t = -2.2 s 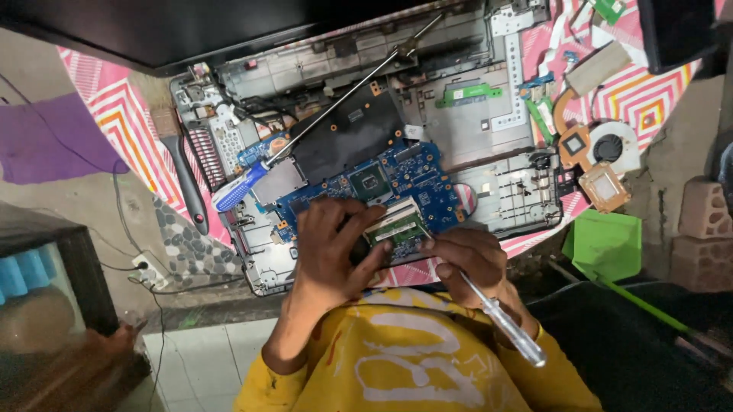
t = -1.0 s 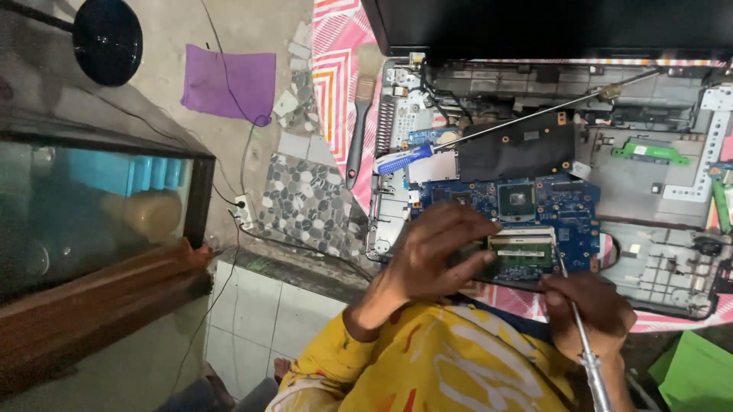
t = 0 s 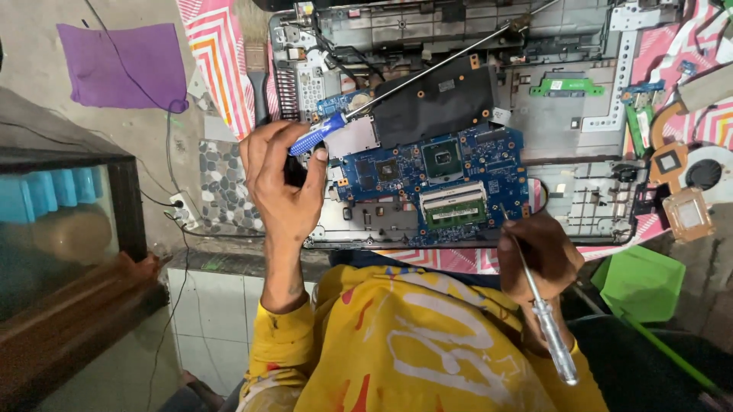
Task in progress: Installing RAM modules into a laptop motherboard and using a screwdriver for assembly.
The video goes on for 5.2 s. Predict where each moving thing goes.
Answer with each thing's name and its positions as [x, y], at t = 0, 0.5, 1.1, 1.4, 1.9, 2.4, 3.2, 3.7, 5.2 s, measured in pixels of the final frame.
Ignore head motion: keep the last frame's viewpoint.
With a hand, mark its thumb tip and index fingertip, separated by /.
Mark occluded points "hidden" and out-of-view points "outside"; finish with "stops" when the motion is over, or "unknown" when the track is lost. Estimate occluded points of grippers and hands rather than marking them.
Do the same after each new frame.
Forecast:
clear-handled screwdriver: [539, 304] [529, 297] [605, 192] [588, 163] [607, 81] [585, 96] stops
green RAM module with white and red label: [636, 130] [636, 130] [636, 130] [636, 130] [636, 130] [636, 130] [650, 108] [654, 105] [516, 228]
left hand: [322, 149]/[311, 126] [329, 141]/[312, 116] [456, 210]/[452, 185] [454, 210]/[450, 187] [447, 212]/[447, 187] [446, 213]/[445, 188] [447, 211]/[444, 188] [448, 211]/[446, 189] [429, 231]/[428, 208]
right hand: [505, 234]/[507, 228] [499, 229]/[498, 224] [639, 148]/[649, 129] [641, 114]/[651, 104] [676, 50]/outside [701, 112]/[704, 83] [661, 127]/[684, 105] [651, 130]/[682, 102] [521, 241]/[522, 219]

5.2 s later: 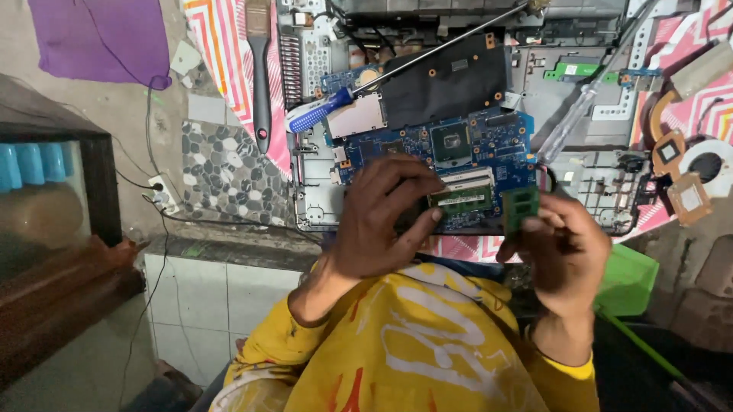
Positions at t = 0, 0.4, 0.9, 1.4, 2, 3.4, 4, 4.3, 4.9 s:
clear-handled screwdriver: [596, 82] [596, 82] [596, 82] [596, 82] [596, 82] [590, 80] [517, 307] [508, 301] [511, 298]
green RAM module with white and red label: [520, 213] [469, 221] [465, 238] [454, 231] [448, 236] [412, 213] [421, 212] [421, 217] [425, 218]
left hand: [438, 213]/[439, 188] [454, 226]/[461, 193] [435, 247]/[443, 247] [436, 248]/[432, 229] [438, 246]/[421, 211] [402, 223]/[394, 220] [434, 215]/[441, 177] [435, 217]/[440, 180] [445, 224]/[448, 179]
right hand: [525, 226]/[528, 203] [478, 240]/[480, 212] [482, 248]/[483, 230] [478, 242]/[481, 228] [483, 242]/[485, 238] [600, 87]/[598, 52] [503, 296]/[514, 295] [493, 288]/[504, 289] [500, 288]/[511, 286]

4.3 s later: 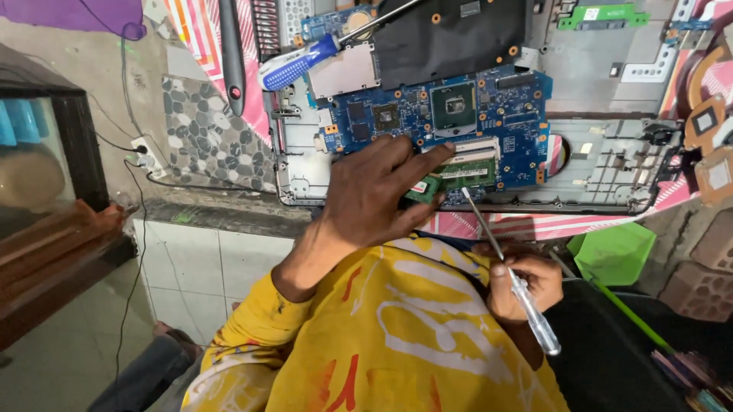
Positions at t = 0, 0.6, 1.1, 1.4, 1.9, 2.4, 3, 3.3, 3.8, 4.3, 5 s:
clear-handled screwdriver: [512, 277] [518, 276] [528, 273] [513, 273] [513, 271] [507, 268] [519, 275] [502, 280] [487, 273] [485, 272] [628, 312]
green RAM module with white and red label: [424, 189] [429, 190] [423, 193] [408, 194] [407, 193] [407, 193] [420, 193] [424, 190] [421, 191] [421, 192] [434, 189]
left hand: [439, 188]/[447, 146] [451, 198]/[457, 145] [448, 196]/[456, 141] [415, 202]/[431, 143] [417, 194]/[432, 141] [419, 178]/[435, 143] [446, 203]/[438, 144] [451, 193]/[442, 143] [443, 185]/[444, 144] [441, 189]/[444, 143] [425, 195]/[451, 174]
right hand: [498, 265]/[509, 265] [505, 266]/[517, 264] [508, 258]/[522, 259] [483, 249]/[503, 263] [481, 249]/[505, 261] [480, 248]/[489, 245] [495, 262]/[503, 251] [481, 264]/[480, 250] [469, 257]/[471, 241] [468, 259]/[473, 243] [639, 270]/[593, 273]

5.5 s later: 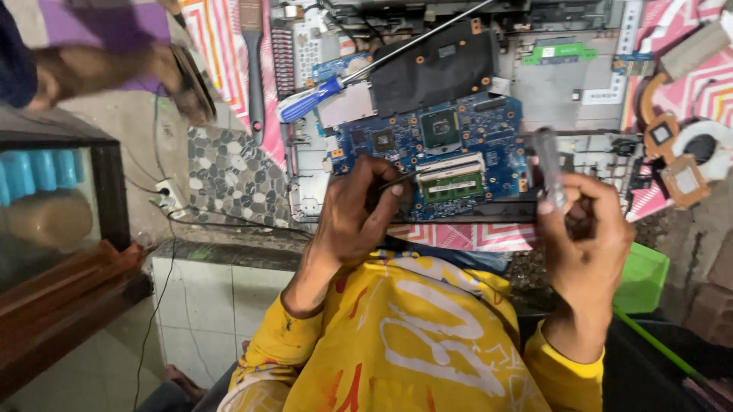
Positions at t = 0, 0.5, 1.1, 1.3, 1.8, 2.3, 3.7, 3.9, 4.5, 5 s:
clear-handled screwdriver: [554, 197] [599, 155] [587, 157] [583, 164] stops
green RAM module with white and red label: [394, 183] [415, 189] [429, 199] [438, 217] [455, 193] [446, 190] [444, 183] stops
left hand: [397, 190]/[394, 182] [414, 206]/[407, 194] [432, 209]/[422, 199] [442, 231]/[427, 218] [434, 211]/[417, 170] [427, 207]/[413, 164] [423, 199]/[414, 165] stops
right hand: [545, 206]/[563, 179] [594, 162]/[615, 151] [577, 182]/[601, 169] [468, 234]/[475, 209] [473, 211]/[474, 199] [465, 208]/[465, 194] [459, 199]/[463, 184] [459, 198]/[461, 184] [456, 201]/[459, 184] [458, 202]/[465, 182]

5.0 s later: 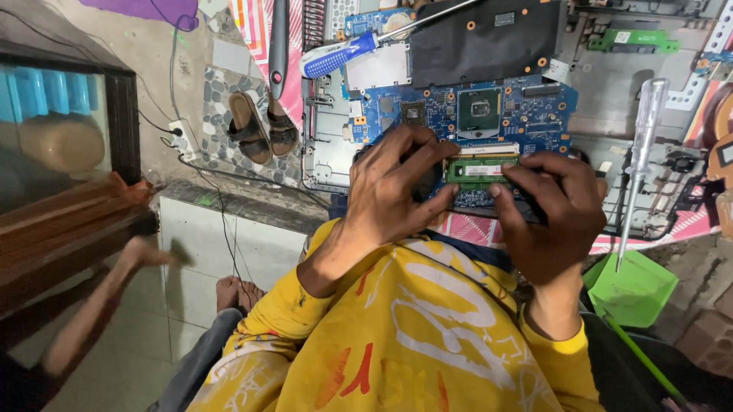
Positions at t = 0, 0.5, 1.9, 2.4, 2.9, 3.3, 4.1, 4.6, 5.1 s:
right hand: [493, 193]/[507, 172] [496, 198]/[511, 162] [500, 186]/[513, 187] [503, 191]/[510, 189] [506, 189]/[512, 188] [504, 186]/[511, 186] [501, 184]/[509, 181] [498, 187]/[507, 180] [507, 187]/[523, 169]

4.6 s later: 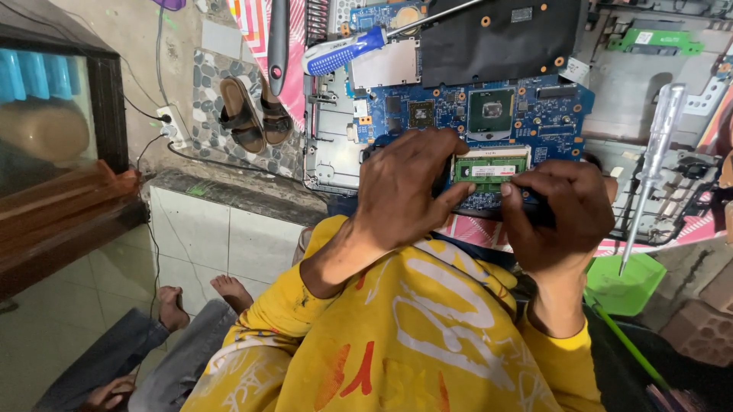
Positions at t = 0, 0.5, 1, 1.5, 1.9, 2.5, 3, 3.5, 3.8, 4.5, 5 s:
clear-handled screwdriver: [648, 177] [648, 177] [648, 177] [648, 177] [646, 183] [650, 295] [631, 278] [595, 288] [559, 288] [577, 260] [571, 234]
left hand: [467, 184]/[460, 149] [465, 185]/[463, 149] [478, 186]/[462, 154] [477, 187]/[466, 158] [485, 187]/[471, 157] [484, 186]/[469, 158] [483, 182]/[471, 159] [495, 183]/[476, 158] [488, 184]/[476, 158] [483, 177]/[467, 157] [479, 185]/[468, 157]
right hand: [507, 188]/[518, 182] [517, 189]/[535, 171] [519, 188]/[537, 172] [672, 269]/[685, 262] [616, 265]/[629, 262] [549, 216]/[570, 221] [548, 206]/[559, 204] [530, 210]/[538, 216] [527, 218]/[530, 212] [537, 202]/[556, 196] [515, 185]/[519, 162]

